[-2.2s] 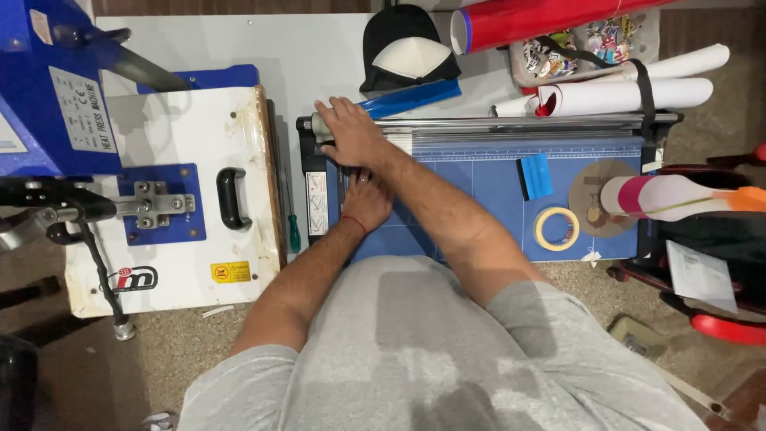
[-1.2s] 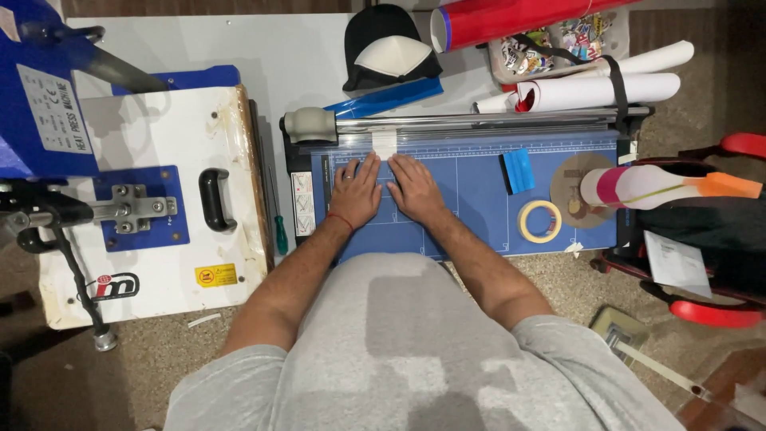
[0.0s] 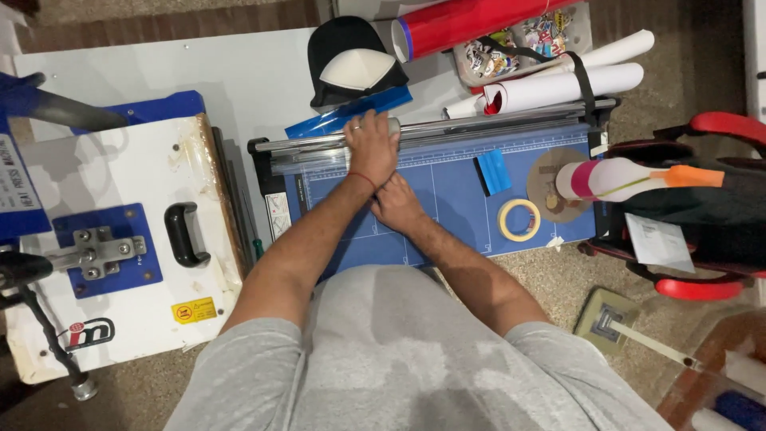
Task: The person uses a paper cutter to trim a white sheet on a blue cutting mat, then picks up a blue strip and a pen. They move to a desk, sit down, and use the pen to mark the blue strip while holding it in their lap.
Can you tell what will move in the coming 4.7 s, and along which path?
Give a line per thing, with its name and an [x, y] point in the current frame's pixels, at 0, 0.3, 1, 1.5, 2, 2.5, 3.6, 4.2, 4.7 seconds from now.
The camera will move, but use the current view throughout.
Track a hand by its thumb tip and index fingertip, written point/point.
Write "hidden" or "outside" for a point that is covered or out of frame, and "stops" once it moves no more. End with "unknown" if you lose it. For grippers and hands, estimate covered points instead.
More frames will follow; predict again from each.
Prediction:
grey sliding cutter head: [376, 129] [424, 122] [425, 127] [425, 127] [411, 127] [278, 145] [280, 145] [280, 145] [336, 139]
left hand: [398, 135]/[385, 114] [441, 135]/[435, 106] [361, 198]/[354, 173] [360, 197]/[354, 171] [361, 197]/[354, 171] [360, 197]/[354, 191] [360, 198]/[353, 170] [358, 192]/[353, 170] [362, 140]/[341, 125]
right hand: [367, 198]/[369, 182] [369, 193]/[367, 183] [365, 198]/[363, 171] [365, 197]/[363, 170] [395, 142]/[401, 109] [267, 164]/[270, 130] [363, 192]/[362, 168] stops

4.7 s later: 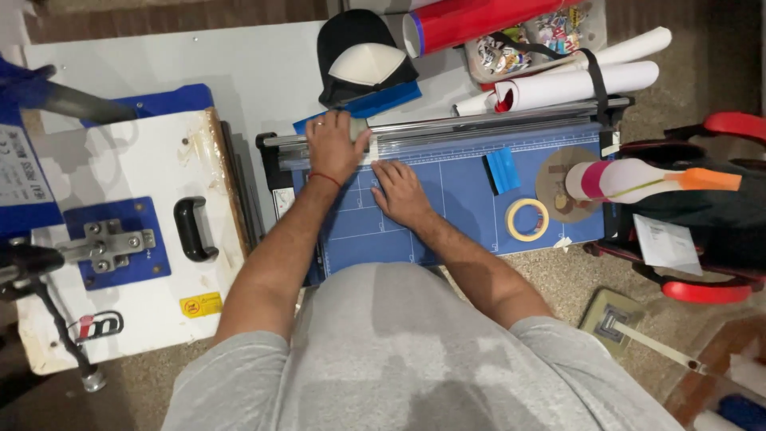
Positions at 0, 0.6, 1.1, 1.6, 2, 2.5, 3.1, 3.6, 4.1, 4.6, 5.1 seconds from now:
grey sliding cutter head: [343, 133] [434, 122] [438, 122] [438, 122] [438, 122] [433, 122] [287, 140] stops
left hand: [370, 134]/[349, 119] [438, 147]/[432, 117] [364, 187]/[356, 167] [365, 187]/[356, 163] [364, 187]/[355, 163] [365, 188]/[355, 163] [363, 192]/[359, 184] [364, 189]/[356, 166] stops
right hand: [370, 188]/[370, 165] [372, 189]/[378, 168] [371, 189]/[371, 163] [371, 189]/[371, 162] [371, 188]/[371, 162] [413, 133]/[425, 104] [271, 157]/[281, 124] [373, 185]/[372, 165] stops

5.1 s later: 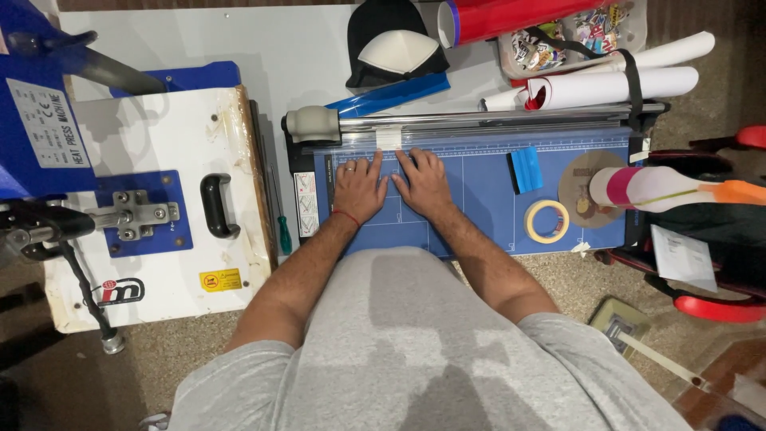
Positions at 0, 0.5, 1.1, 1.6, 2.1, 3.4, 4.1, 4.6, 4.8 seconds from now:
grey sliding cutter head: [312, 123] [312, 123] [408, 119] [441, 121] stops
small white sheet: [388, 139] [390, 139] [384, 141] [380, 142] [387, 141] [377, 185] stops
spray bottle with orange nozzle: [658, 189] [658, 189] [658, 189] [658, 189] [658, 189] [658, 189] [648, 186] [566, 125] [510, 56]
left hand: [387, 178]/[381, 152] [383, 165]/[380, 152] [429, 124]/[418, 106] [439, 159]/[437, 129] [387, 185]/[383, 158] [361, 207]/[350, 185] [325, 210]/[289, 198] [375, 219]/[350, 192] [369, 229]/[349, 204]
right hand: [393, 175]/[396, 151] [394, 175]/[397, 151] [392, 176]/[401, 165] [397, 177]/[401, 161] [391, 177]/[393, 152] [464, 225]/[462, 215] [632, 174]/[668, 167] [551, 107]/[568, 90] [502, 36]/[529, 19]

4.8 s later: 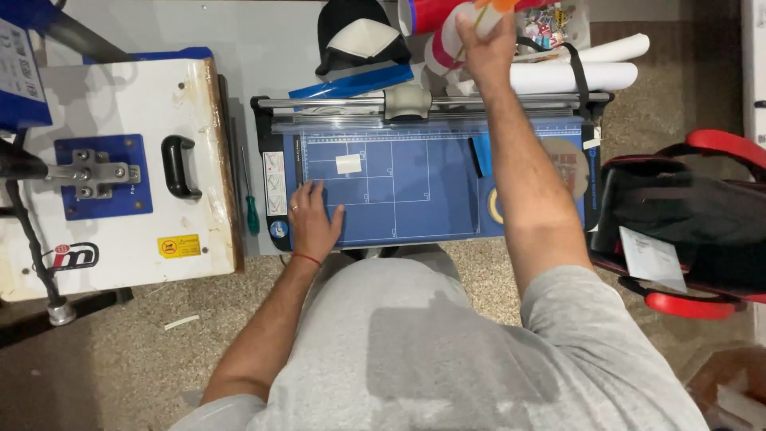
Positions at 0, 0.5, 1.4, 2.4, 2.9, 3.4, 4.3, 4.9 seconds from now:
blue paper cutter: [427, 168] [427, 168] [422, 176] [438, 201] [430, 211] [431, 210] [446, 193] [446, 193]
spray bottle with orange nozzle: [467, 34] [462, 38] [456, 49] stops
bunch of white paper trimmings: hidden hidden hidden [341, 119] [338, 125] [329, 117] [328, 175] [331, 220]
left hand: [341, 207]/[322, 182] [306, 194]/[265, 188] [290, 169]/[257, 190] [333, 140]/[320, 122] [359, 141]/[346, 118] [346, 117]/[347, 117] [327, 165]/[324, 159] [333, 202]/[328, 205]
right hand: [459, 17]/[483, 3] [457, 53]/outside [568, 147]/[589, 153] [574, 175]/[601, 180] [579, 177]/[607, 183] [580, 176]/[607, 181] [365, 128]/[356, 110] [369, 122]/[361, 114]

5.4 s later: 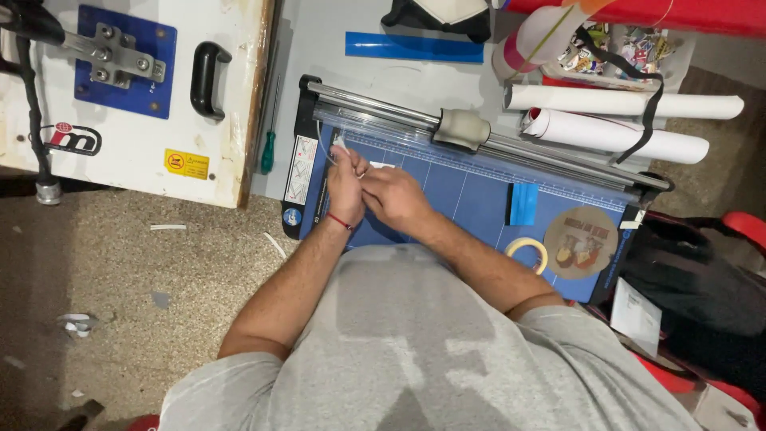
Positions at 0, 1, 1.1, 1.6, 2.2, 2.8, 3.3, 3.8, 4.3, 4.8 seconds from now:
small white sheet: [381, 166] [387, 178] [356, 174] [282, 208] [284, 205] [331, 203] hidden hidden hidden hidden
bunch of white paper trimmings: [347, 162] [370, 171] [340, 169] [275, 211] [276, 225] [321, 205] [337, 204] [379, 188] [396, 201] [363, 241]
glossy blue strip: [414, 48] [414, 48] [414, 48] [414, 48] [414, 48] [414, 48] [411, 59] [442, 162] [467, 184] [423, 205]
left hand: [329, 147]/[356, 164] [381, 172]/[376, 169] [351, 170]/[348, 163] [275, 208]/[270, 207] [272, 201]/[269, 207] [320, 204]/[331, 194] [348, 182]/[345, 206] [401, 160]/[393, 188] [416, 174]/[409, 192] [376, 206]/[370, 241]
right hand: [361, 190]/[353, 187] [399, 193]/[400, 177] [463, 188]/[468, 174] [601, 253]/[601, 264] [604, 250]/[606, 262] [511, 142]/[516, 132] [442, 67]/[443, 73] [496, 178]/[494, 186] [546, 207]/[542, 215] [507, 191]/[514, 203]

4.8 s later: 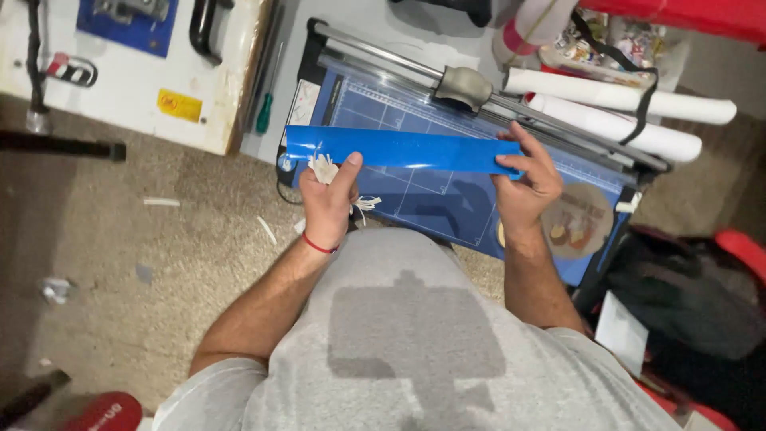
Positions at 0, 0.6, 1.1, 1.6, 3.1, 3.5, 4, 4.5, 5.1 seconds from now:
bunch of white paper trimmings: [340, 183] [302, 379] outside outside outside outside outside stops
glossy blue strip: [403, 151] [300, 338] outside outside outside outside outside outside outside
left hand: [357, 152]/[348, 189] [280, 365]/[307, 394] outside outside outside outside outside outside outside
right hand: [491, 152]/[496, 162] [359, 239]/[382, 231] [238, 390]/[213, 412] outside outside outside outside outside outside

